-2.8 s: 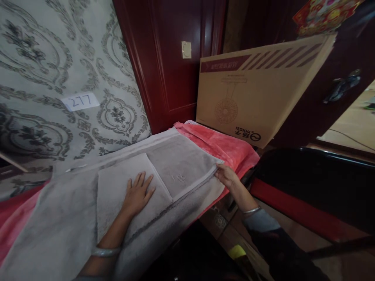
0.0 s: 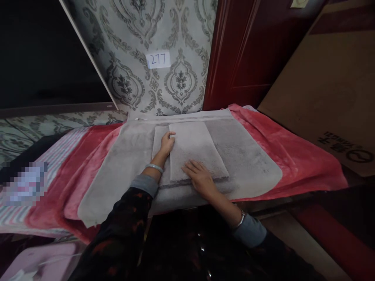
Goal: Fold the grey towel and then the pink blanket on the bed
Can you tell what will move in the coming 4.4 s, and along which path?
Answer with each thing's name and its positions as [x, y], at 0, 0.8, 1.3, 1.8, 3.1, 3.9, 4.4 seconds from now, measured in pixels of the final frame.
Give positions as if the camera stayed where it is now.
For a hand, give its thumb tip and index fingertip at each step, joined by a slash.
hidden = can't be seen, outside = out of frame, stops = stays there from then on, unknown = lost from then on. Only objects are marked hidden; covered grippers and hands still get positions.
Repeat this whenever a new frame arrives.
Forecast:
left hand: [173, 140]/[174, 134] [186, 137]/[182, 131] [186, 140]/[183, 133] [183, 134]/[178, 127] [184, 136]/[184, 131] [182, 134]/[181, 128] [182, 134]/[181, 128]
right hand: [193, 176]/[180, 167] [182, 174]/[176, 160] [184, 133]/[185, 126] [186, 133]/[187, 127] [185, 183]/[177, 169] [174, 181]/[166, 176] [170, 186]/[169, 186]

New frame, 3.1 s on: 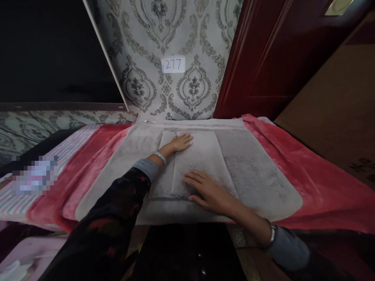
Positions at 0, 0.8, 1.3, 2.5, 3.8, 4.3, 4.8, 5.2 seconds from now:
left hand: [192, 144]/[193, 138] [190, 142]/[190, 134] [190, 141]/[189, 135] [198, 181]/[197, 165] [190, 207]/[192, 186] [183, 202]/[186, 187] unknown
right hand: [188, 198]/[181, 181] [177, 193]/[169, 186] [172, 197]/[170, 198] [202, 186]/[198, 173] [175, 140]/[174, 133] [166, 153]/[161, 148] [166, 144]/[163, 140] [179, 147]/[174, 139]

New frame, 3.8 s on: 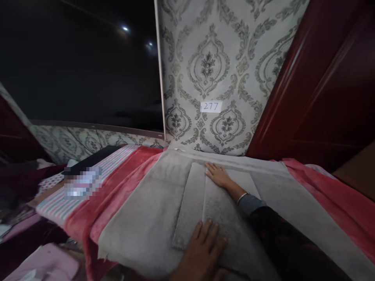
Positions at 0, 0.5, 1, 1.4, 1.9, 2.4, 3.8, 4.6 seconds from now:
small grey towel: [218, 207] [218, 207] [218, 207] [218, 207] [218, 207] [218, 207] [222, 200] [230, 189]
left hand: [222, 274]/[226, 241] [212, 261]/[217, 239] unknown
right hand: [205, 173]/[203, 165] [192, 185]/[188, 177] [194, 174]/[191, 168] [209, 182]/[204, 171] [243, 206]/[240, 191] [276, 251]/[263, 229] [292, 252]/[282, 235] [292, 264]/[286, 242]

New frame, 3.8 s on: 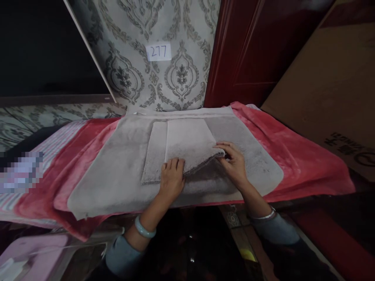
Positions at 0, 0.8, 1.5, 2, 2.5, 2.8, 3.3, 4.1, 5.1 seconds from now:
small grey towel: [180, 147] [184, 134] [175, 116] [169, 157] [167, 150] [172, 146] [171, 150] [167, 151] [167, 151]
left hand: [182, 175]/[184, 162] [175, 137]/[180, 138] unknown
right hand: [220, 157]/[214, 150] [220, 165]/[220, 156] [219, 139]/[212, 138] [206, 143]/[201, 148] [207, 149]/[209, 142] [185, 169]/[192, 168] [214, 166]/[212, 162] [205, 164]/[203, 156] [168, 154]/[163, 144]

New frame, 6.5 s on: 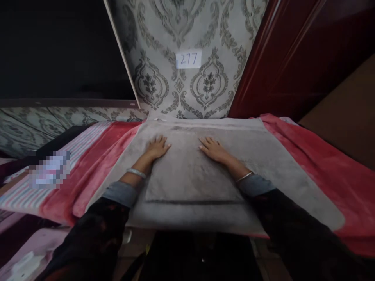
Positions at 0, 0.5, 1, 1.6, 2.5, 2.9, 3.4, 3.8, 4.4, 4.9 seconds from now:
small grey towel: [189, 164] [189, 164] [195, 168] [195, 169] [193, 171] [190, 171] [191, 172] [193, 168] stops
left hand: [173, 147]/[170, 140] [173, 173]/[174, 161] [150, 185]/[149, 177] [153, 190]/[151, 185] [148, 191]/[157, 179] [145, 178]/[150, 171] unknown
right hand: [199, 150]/[199, 141] [228, 181]/[227, 166] [239, 194]/[240, 191] [208, 190]/[210, 186] [211, 202]/[213, 199] [242, 189]/[239, 181] [222, 163]/[222, 159] [219, 153]/[220, 154] [222, 153]/[223, 155] [220, 153]/[223, 149]

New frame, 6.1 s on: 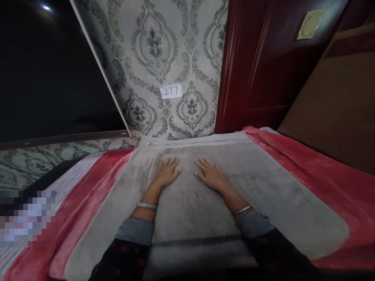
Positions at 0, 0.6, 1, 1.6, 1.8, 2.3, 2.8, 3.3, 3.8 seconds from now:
left hand: [178, 168]/[177, 158] [169, 171]/[167, 164] [171, 188]/[169, 174] [184, 223]/[181, 199] [172, 221]/[167, 198] [158, 224]/[158, 208] [189, 241]/[193, 224] [189, 242]/[193, 227] [176, 239]/[177, 221]
right hand: [196, 171]/[196, 160] [201, 173]/[200, 164] [199, 187]/[196, 173] [197, 219]/[192, 199] [200, 219]/[195, 199] [202, 218]/[196, 201] [184, 199]/[175, 186] [184, 166]/[181, 159] [159, 189]/[154, 178]

